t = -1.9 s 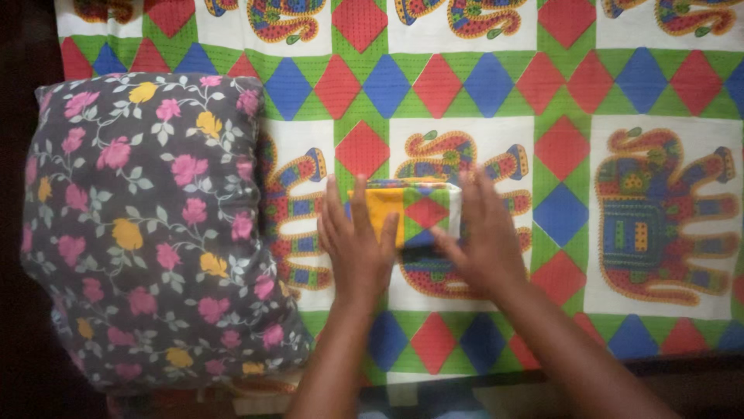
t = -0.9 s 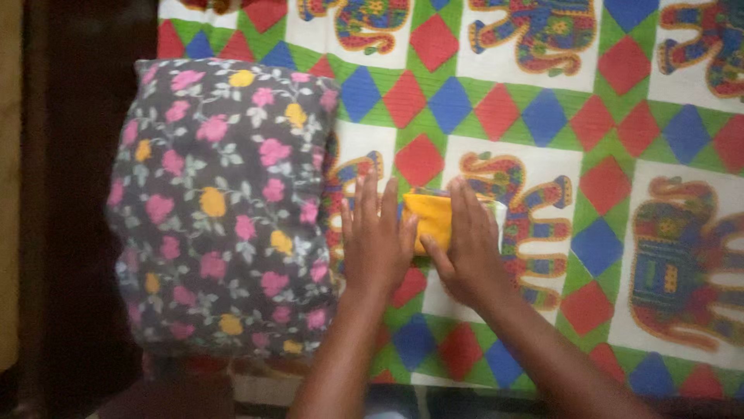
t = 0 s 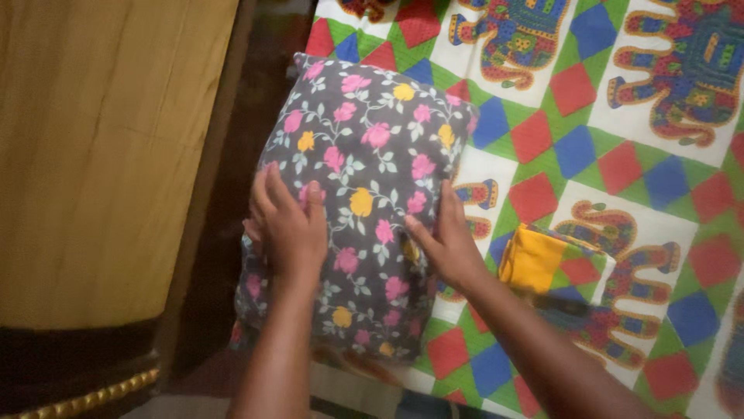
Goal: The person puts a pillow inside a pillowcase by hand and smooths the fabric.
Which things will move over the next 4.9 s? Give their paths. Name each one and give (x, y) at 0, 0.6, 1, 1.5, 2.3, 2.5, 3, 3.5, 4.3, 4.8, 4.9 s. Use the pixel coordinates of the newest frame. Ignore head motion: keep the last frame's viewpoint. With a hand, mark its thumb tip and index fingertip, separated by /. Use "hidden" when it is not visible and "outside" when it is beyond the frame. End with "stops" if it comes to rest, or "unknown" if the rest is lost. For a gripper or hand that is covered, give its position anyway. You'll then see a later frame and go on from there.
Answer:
grey floral pillow: (352, 207) (383, 199) (398, 192) (399, 189) (574, 219) (626, 244) (707, 302) (680, 318) stops
yellow-edged elephant print pillowcase: (557, 271) (557, 271) (557, 271) (557, 271) (557, 271) (557, 271) (557, 271) (557, 271) (557, 271) (512, 248) (512, 253)
left hand: (316, 189)/(271, 167) (312, 184)/(282, 176) (318, 182)/(317, 183) (299, 182)/(298, 178) (517, 194)/(487, 209) (606, 219)/(566, 220) (725, 294)/(668, 291) (695, 318)/(656, 302) (634, 292)/(607, 251) (576, 271)/(581, 221) (570, 272)/(571, 225)
right hand: (410, 222)/(450, 181) (432, 202)/(464, 187) (456, 189)/(457, 188) (473, 183)/(474, 199) (740, 261)/(708, 250) outside outside outside outside (612, 314)/(644, 264) (602, 311)/(634, 259)

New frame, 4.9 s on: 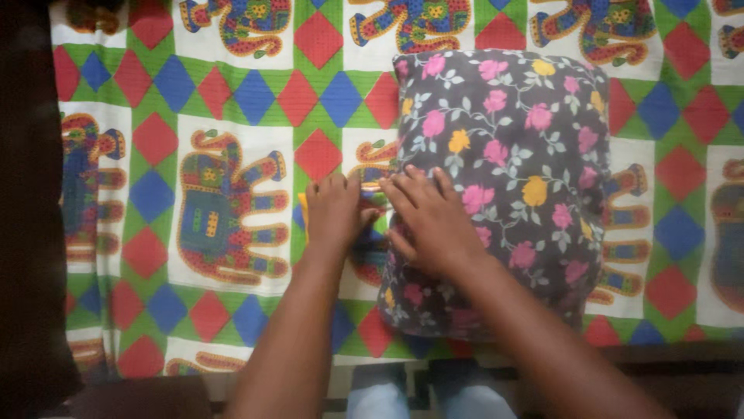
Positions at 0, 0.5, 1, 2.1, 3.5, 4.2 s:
yellow-edged elephant print pillowcase: (358, 219) (355, 219) (463, 266) outside hidden hidden
left hand: (377, 213)/(357, 174) (360, 211)/(337, 209) (435, 174)/(427, 210) unknown
right hand: (389, 234)/(385, 180) (385, 235)/(386, 177) (479, 220)/(487, 142) outside unknown

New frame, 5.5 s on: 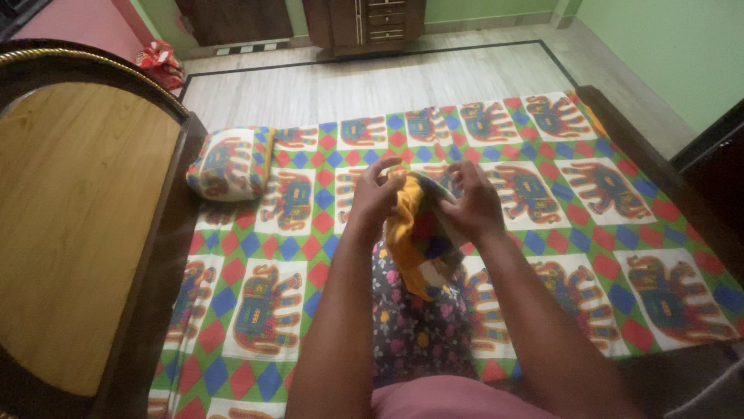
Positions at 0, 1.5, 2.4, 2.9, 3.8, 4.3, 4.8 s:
yellow-edged elephant print pillowcase: (418, 233) (412, 213) (409, 249) (430, 253) (427, 242) (450, 225) (428, 233)
left hand: (404, 177)/(399, 161) (324, 167)/(321, 157) (321, 209)/(307, 204) (442, 188)/(438, 185) (376, 153)/(355, 130) (458, 222)/(427, 176) (420, 167)/(424, 182)
right hand: (438, 195)/(452, 172) (538, 162)/(523, 162) (514, 162)/(508, 173) (466, 162)/(467, 176) (445, 182)/(440, 197) (483, 155)/(465, 154) (440, 179)/(425, 179)

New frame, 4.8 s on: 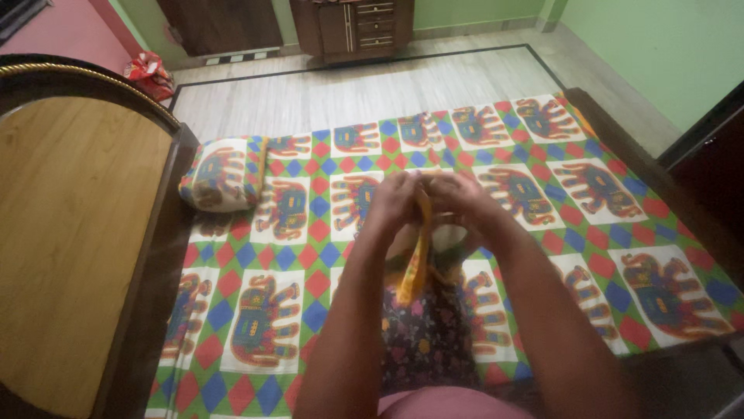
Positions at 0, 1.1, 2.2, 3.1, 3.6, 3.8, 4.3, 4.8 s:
yellow-edged elephant print pillowcase: (423, 239) (412, 242) (404, 247) (401, 254) (403, 230) (397, 223) (396, 194) (403, 208)
left hand: (414, 173)/(419, 188) (424, 191)/(414, 176) (393, 178)/(398, 163) (400, 210)/(391, 197) (317, 185)/(318, 182) (311, 172)/(305, 180) (312, 134)/(318, 127) (321, 140)/(325, 142)
right hand: (434, 185)/(419, 185) (428, 196)/(435, 171) (444, 189)/(441, 200) (447, 216)/(433, 204) (484, 201)/(487, 188) (494, 170)/(498, 156) (492, 130)/(504, 120) (492, 133)/(500, 128)

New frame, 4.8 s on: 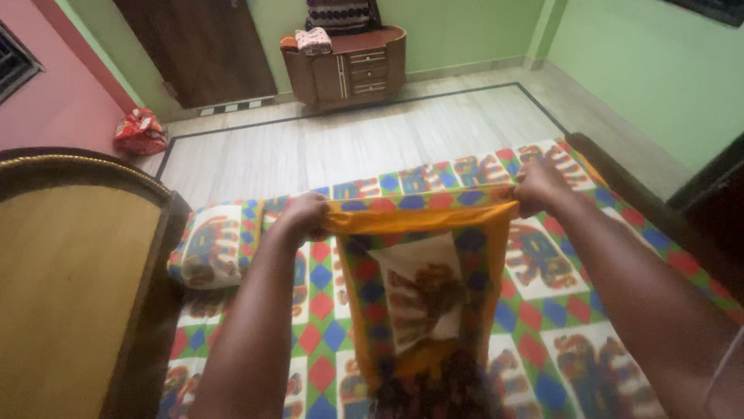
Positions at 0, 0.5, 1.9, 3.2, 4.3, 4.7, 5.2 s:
grey floral pillow: (436, 398) (436, 398) (436, 398) (438, 383) (437, 383) (440, 383) (442, 387)
yellow-edged elephant print pillowcase: (421, 285) (407, 232) (402, 247) (403, 260) (395, 251) (392, 250) (389, 253)
left hand: (326, 214)/(330, 215) (330, 185)/(329, 163) (363, 282)/(359, 281) (363, 266)/(363, 269) (378, 278)/(378, 282) (378, 291)/(376, 285) (373, 306)/(370, 291)
right hand: (512, 199)/(519, 193) (492, 162)/(484, 147) (456, 298)/(462, 269) (418, 299)/(411, 285) (413, 300)/(413, 296) (395, 309)/(395, 286) (396, 295)/(393, 290)

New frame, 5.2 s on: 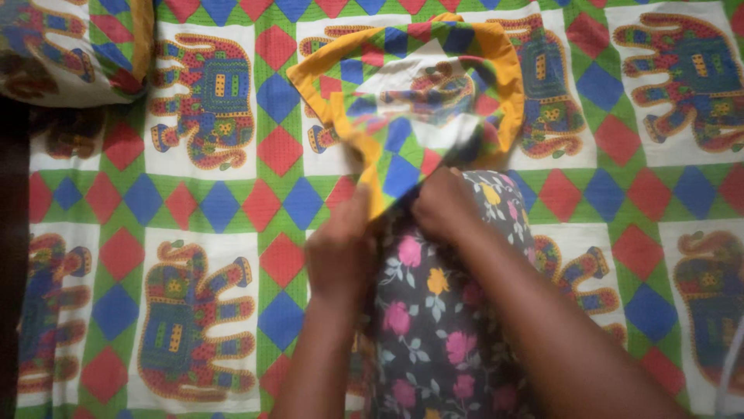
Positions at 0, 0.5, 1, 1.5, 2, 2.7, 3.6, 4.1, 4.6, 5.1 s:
grey floral pillow: (453, 297) (445, 300) (474, 302) (475, 292) (456, 286) (407, 286) (436, 305) (439, 308) (437, 314) (467, 284)
yellow-edged elephant print pillowcase: (413, 107) (406, 135) (407, 132) (394, 124) (399, 112) (414, 134) (422, 153) (418, 159) (423, 162) (449, 141)
left hand: (368, 222)/(365, 192) (358, 292)/(344, 265) (417, 231)/(422, 203) (456, 164)/(455, 158) (452, 129)/(444, 131) (511, 217)/(509, 219) (429, 255)/(425, 238) (401, 285)/(377, 289) (353, 266)/(317, 247) (360, 236)/(343, 200)
right hand: (413, 192)/(407, 179) (402, 182)/(417, 156) (468, 225)/(468, 201) (506, 210)/(499, 205) (462, 207)/(464, 174) (448, 218)/(451, 223) (455, 239)/(455, 235) (455, 225)/(454, 210) (466, 259)/(463, 246) (486, 209)/(482, 200)

